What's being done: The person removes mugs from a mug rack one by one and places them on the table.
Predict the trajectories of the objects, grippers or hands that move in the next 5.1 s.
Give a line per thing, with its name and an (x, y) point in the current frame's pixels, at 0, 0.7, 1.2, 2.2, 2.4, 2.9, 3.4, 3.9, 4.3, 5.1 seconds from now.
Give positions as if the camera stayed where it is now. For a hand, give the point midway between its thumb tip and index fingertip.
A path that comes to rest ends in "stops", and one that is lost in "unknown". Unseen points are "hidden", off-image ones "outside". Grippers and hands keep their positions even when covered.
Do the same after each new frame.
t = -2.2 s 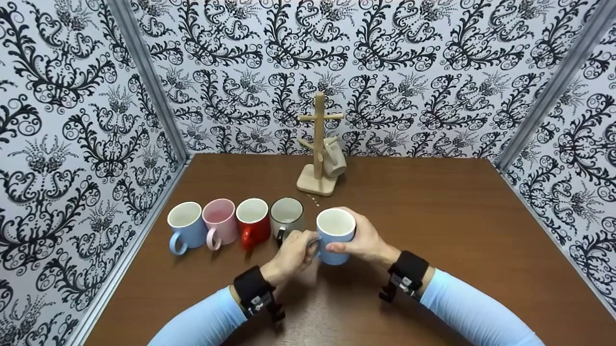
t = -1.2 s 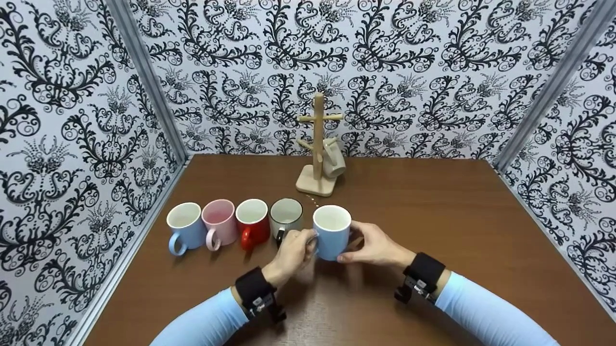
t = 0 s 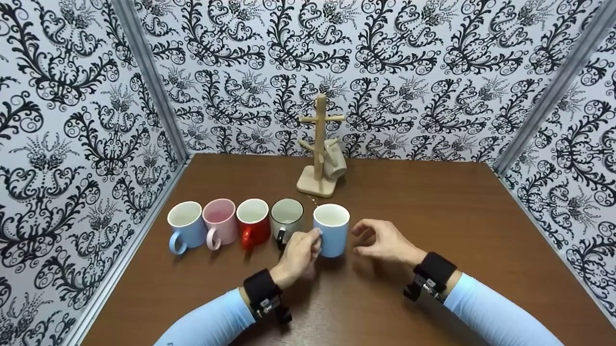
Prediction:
light blue mug with white interior: (331, 230) (325, 227) (324, 225) stops

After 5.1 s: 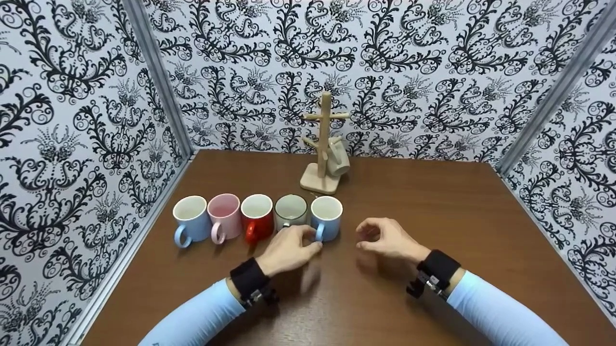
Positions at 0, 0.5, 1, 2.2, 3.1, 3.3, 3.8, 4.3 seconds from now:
left hand: (322, 242) (324, 240) (326, 198) (311, 120) stops
right hand: (359, 242) (364, 234) (365, 200) (341, 119) (342, 123) (341, 126) stops

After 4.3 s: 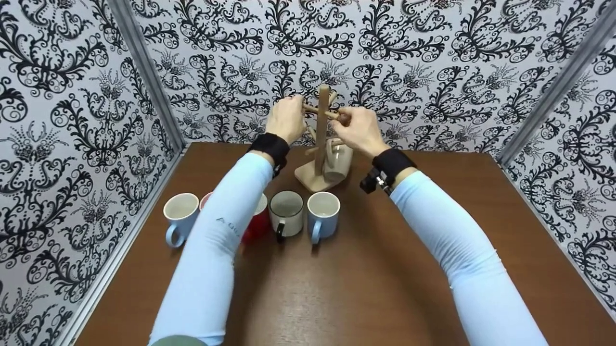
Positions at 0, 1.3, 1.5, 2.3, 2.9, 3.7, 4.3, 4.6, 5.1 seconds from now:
large beige mug: (337, 161) (337, 161) (337, 161) (337, 162) (339, 163) (344, 163) (348, 161) stops
left hand: (303, 115) (358, 253) (360, 271) (352, 305) (353, 303) (354, 305) (351, 305) stops
right hand: (336, 121) (353, 147) (347, 150) (344, 147) (348, 155) (346, 145) (351, 148) (356, 148) (359, 148)

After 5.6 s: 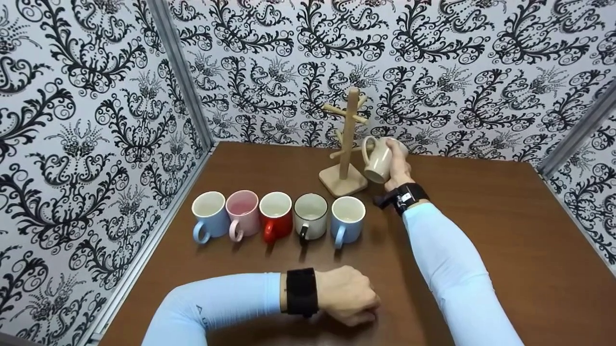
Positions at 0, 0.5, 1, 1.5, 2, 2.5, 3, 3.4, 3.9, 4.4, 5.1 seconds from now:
large beige mug: (382, 161) (384, 158) (388, 159) (394, 164) (401, 184) (407, 202) (407, 217) (407, 226) (408, 232) (400, 235) (399, 234)
left hand: (368, 314) (368, 314) (366, 307) (368, 297) (369, 282) (374, 262) (383, 257) (391, 254) (394, 249) (382, 254) (381, 254)
right hand: (390, 150) (393, 148) (392, 147) (396, 152) (403, 170) (408, 188) (407, 204) (406, 213) (407, 222) (398, 228) (397, 229)

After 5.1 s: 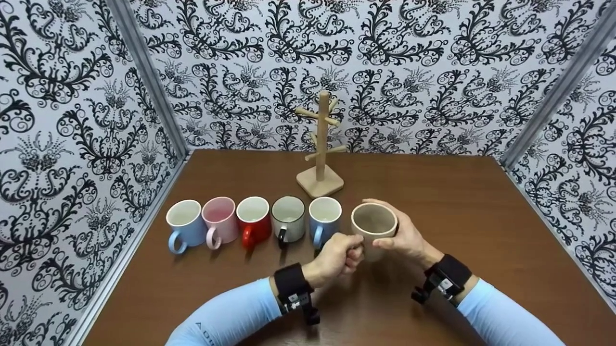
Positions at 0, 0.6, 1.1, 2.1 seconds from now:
large beige mug: (373, 230) (374, 226) (369, 215) (363, 214)
left hand: (357, 250) (361, 250) (362, 242) (362, 239)
right hand: (372, 225) (370, 226) (380, 233) (399, 244)

